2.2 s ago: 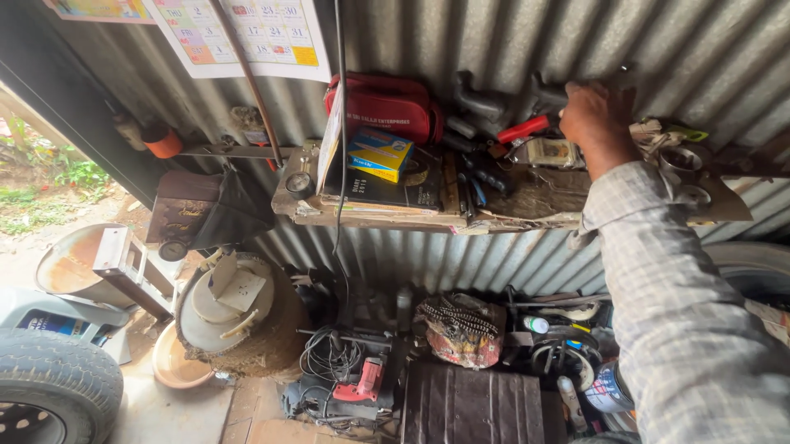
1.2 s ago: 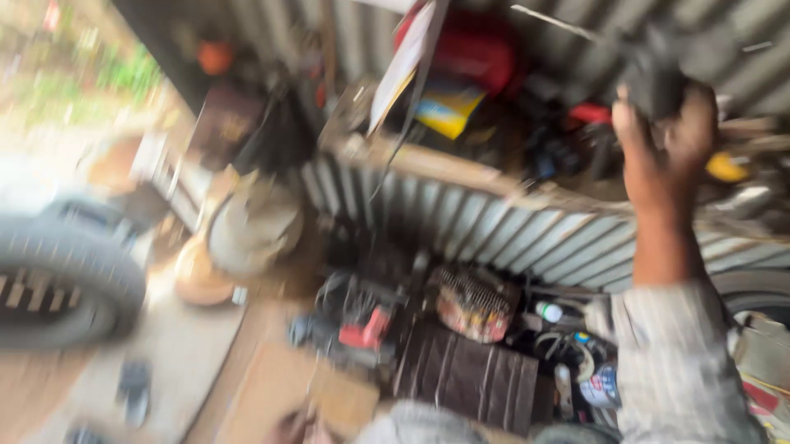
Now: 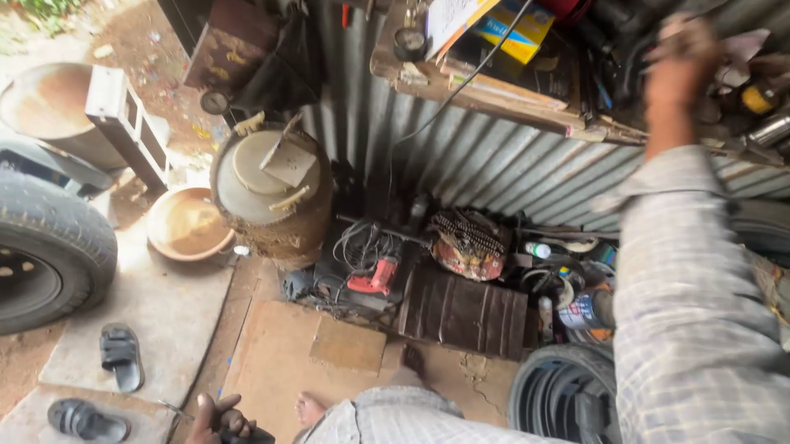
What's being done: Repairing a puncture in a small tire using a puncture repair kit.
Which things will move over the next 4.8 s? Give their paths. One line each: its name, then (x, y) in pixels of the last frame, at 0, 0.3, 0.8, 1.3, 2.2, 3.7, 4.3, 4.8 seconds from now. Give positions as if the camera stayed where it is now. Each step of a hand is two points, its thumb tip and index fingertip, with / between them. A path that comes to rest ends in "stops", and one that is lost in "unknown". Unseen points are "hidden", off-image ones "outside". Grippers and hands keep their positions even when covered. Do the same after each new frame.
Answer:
black-handled puncture repair tools: (241, 430) (230, 423) outside outside outside outside outside outside
left hand: (202, 393)/(237, 402) (211, 381)/(226, 381) (290, 425)/(293, 416) (319, 438)/outside outside (61, 441)/(75, 440) outside outside
right hand: (670, 16)/(667, 24) (586, 138)/(585, 138) (288, 407)/(288, 407) (388, 391)/(389, 392) (409, 350)/(417, 349) unknown

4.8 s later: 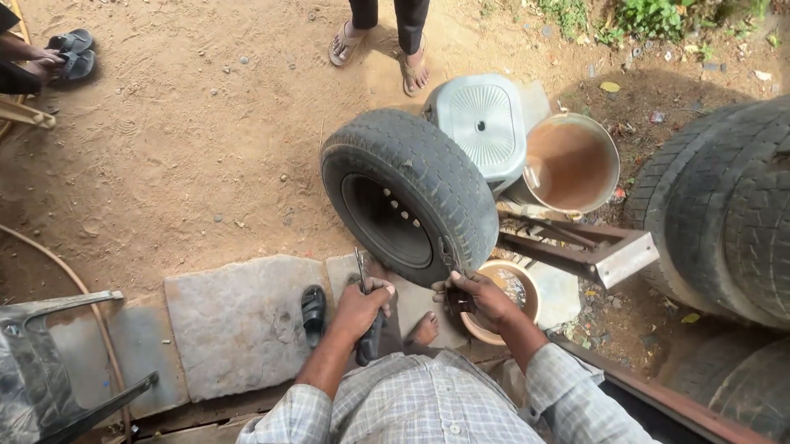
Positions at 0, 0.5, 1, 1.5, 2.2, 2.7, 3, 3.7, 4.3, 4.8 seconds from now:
black-handled puncture repair tools: (368, 321) (369, 209) (378, 200) (377, 190) (376, 196) (378, 178) (376, 175) (379, 167) (381, 172) (375, 187)
metal pliers: (454, 276) (421, 185) (406, 182) (396, 174) (410, 188) (403, 196) (403, 192) stops
worn tire on steel rim: (409, 197) (409, 197) (409, 197) (409, 197) (409, 197) (403, 189) (403, 181) stops
left hand: (390, 290)/(392, 292) (383, 203)/(382, 201) (393, 180)/(390, 186) (387, 174)/(380, 172) (389, 177)/(388, 175) (388, 179)/(385, 168) (385, 175)/(383, 168) (386, 170)/(398, 152) (392, 176)/(395, 154) (396, 168)/(378, 176)
right hand: (457, 272)/(449, 282) (427, 182)/(420, 195) (414, 179)/(409, 193) (408, 170)/(409, 186) (418, 180)/(415, 193) (410, 189)/(405, 209) (409, 195)/(397, 212) (406, 192)/(397, 208) (410, 203)/(425, 186) (417, 196)/(418, 192)

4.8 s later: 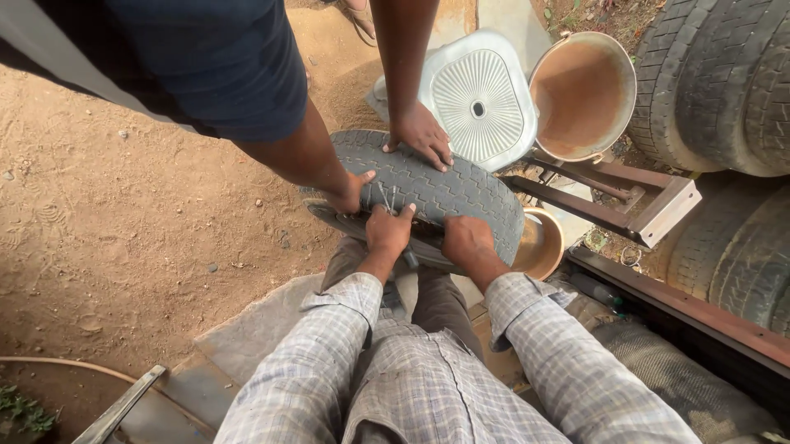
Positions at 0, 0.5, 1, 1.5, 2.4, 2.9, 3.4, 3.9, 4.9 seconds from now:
black-handled puncture repair tools: (397, 234) (410, 254) (411, 254) (414, 254) (396, 260) (413, 255) (470, 168) (460, 129) (499, 116)
metal pliers: (431, 231) (434, 231) (432, 238) (435, 239) (446, 255) (451, 256) (480, 302) (500, 333) (448, 242)
worn tire on steel rim: (413, 197) (414, 199) (424, 199) (428, 197) (449, 195) (448, 193) (443, 200) (443, 200) (462, 191)
brown tire plug strip: hidden hidden hidden hidden (437, 240) (448, 229) (494, 147) (480, 113) (533, 122)
left hand: (413, 206)/(394, 218) (417, 214)/(421, 219) (414, 219)/(413, 224) (416, 219)/(414, 225) (434, 242)/(425, 256) (446, 241)/(439, 240) (507, 150)/(474, 144) (477, 102)/(469, 107) (432, 189)/(427, 187)
right hand: (451, 236)/(449, 228) (452, 244)/(450, 230) (443, 254)/(446, 239) (443, 256)/(448, 243) (464, 273)/(465, 265) (467, 277)/(467, 270) (479, 317)/(483, 324) (499, 338)/(498, 341) (448, 249)/(432, 260)

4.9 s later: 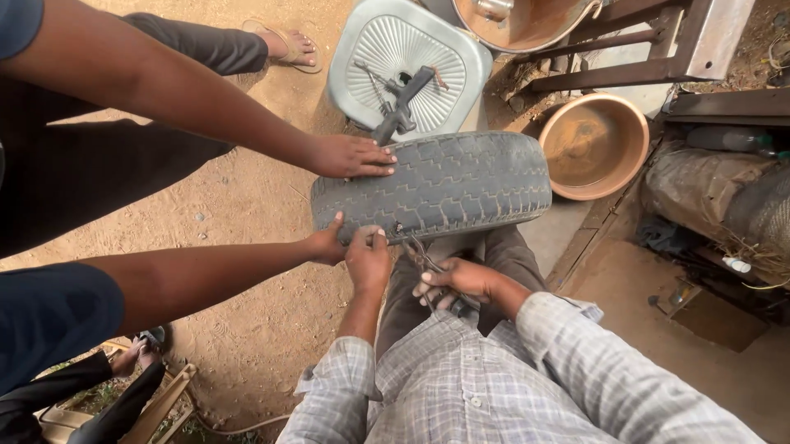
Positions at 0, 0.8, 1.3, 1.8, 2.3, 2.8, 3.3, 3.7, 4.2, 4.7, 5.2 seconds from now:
metal pliers: (426, 264) (411, 248) (410, 248) (405, 243) (405, 255) (412, 259) (395, 290) (438, 287) (415, 260) (413, 248) (402, 253)
left hand: (380, 229)/(377, 227) (397, 234)/(394, 239) (399, 233)/(394, 244) (393, 234)/(398, 247) (415, 225)/(394, 239) (402, 231)/(400, 247) (368, 255)/(366, 252) (399, 223)/(387, 231) (393, 233)/(393, 247) (381, 232)/(385, 249) (402, 226)/(391, 247)
right hand: (426, 274)/(422, 287) (410, 246)/(396, 260) (408, 245)/(404, 271) (395, 247)/(389, 267) (392, 258)/(390, 281) (409, 269)/(422, 268) (404, 308)/(408, 298) (439, 304)/(441, 303) (420, 264)/(409, 275) (418, 252)/(425, 267) (394, 267)/(390, 278)

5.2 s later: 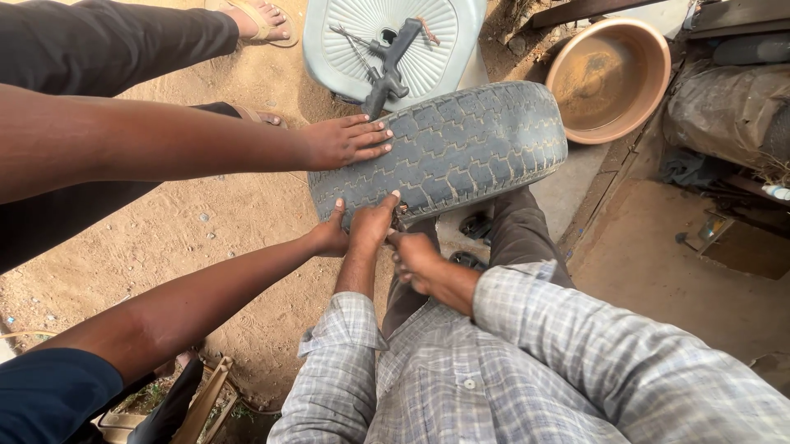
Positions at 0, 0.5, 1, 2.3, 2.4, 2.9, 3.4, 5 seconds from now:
metal pliers: (399, 222) (405, 231) (409, 228) (410, 218) (411, 208) (406, 204) (412, 213) (448, 217)
worn tire on steel rim: (437, 153) (433, 157) (441, 155) (445, 136) (444, 136) (452, 136) (449, 137) (425, 145)
left hand: (395, 194)/(388, 216) (389, 205)/(394, 215) (385, 206)/(389, 226) (397, 192)/(397, 202) (397, 193)/(398, 203) (358, 142)/(396, 131) (386, 217)/(391, 202) (395, 191)/(391, 189)
right hand: (393, 237)/(390, 248) (395, 243)/(404, 257) (405, 242)/(417, 246) (421, 207)/(408, 223) (421, 204)/(412, 220) (399, 215)/(398, 229) (408, 227)/(412, 242) (457, 236)/(466, 215)

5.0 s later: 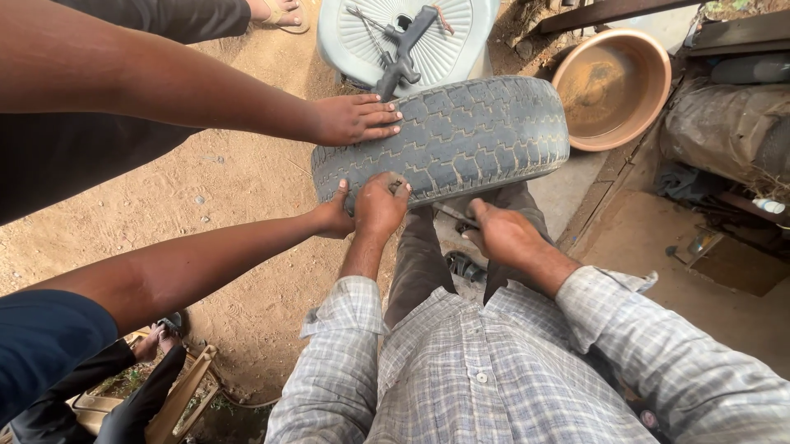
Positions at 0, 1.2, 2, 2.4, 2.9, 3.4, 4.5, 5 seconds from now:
metal pliers: (457, 216) (409, 184) (421, 191) (413, 159) (418, 161) (420, 136) hidden hidden
worn tire on steel rim: (439, 143) (437, 143) (434, 133) (434, 133) (434, 133) (440, 131) (455, 129) (451, 130)
thin metal nail: hidden hidden (390, 150) (392, 105) (396, 120) hidden hidden hidden
left hand: (407, 186)/(402, 184) (369, 137)/(404, 129) (396, 160)/(398, 156) (399, 112)/(395, 108) (410, 133)/(401, 123) (420, 147)/(409, 134) (363, 169)/(387, 189) (367, 178)/(388, 195)
right hand: (465, 235)/(474, 216) (429, 147)/(408, 135) (420, 138)/(420, 131) (436, 121)/(434, 108) (441, 118)/(434, 112) (423, 111)/(430, 109) (354, 209)/(369, 202) (349, 216)/(372, 212)

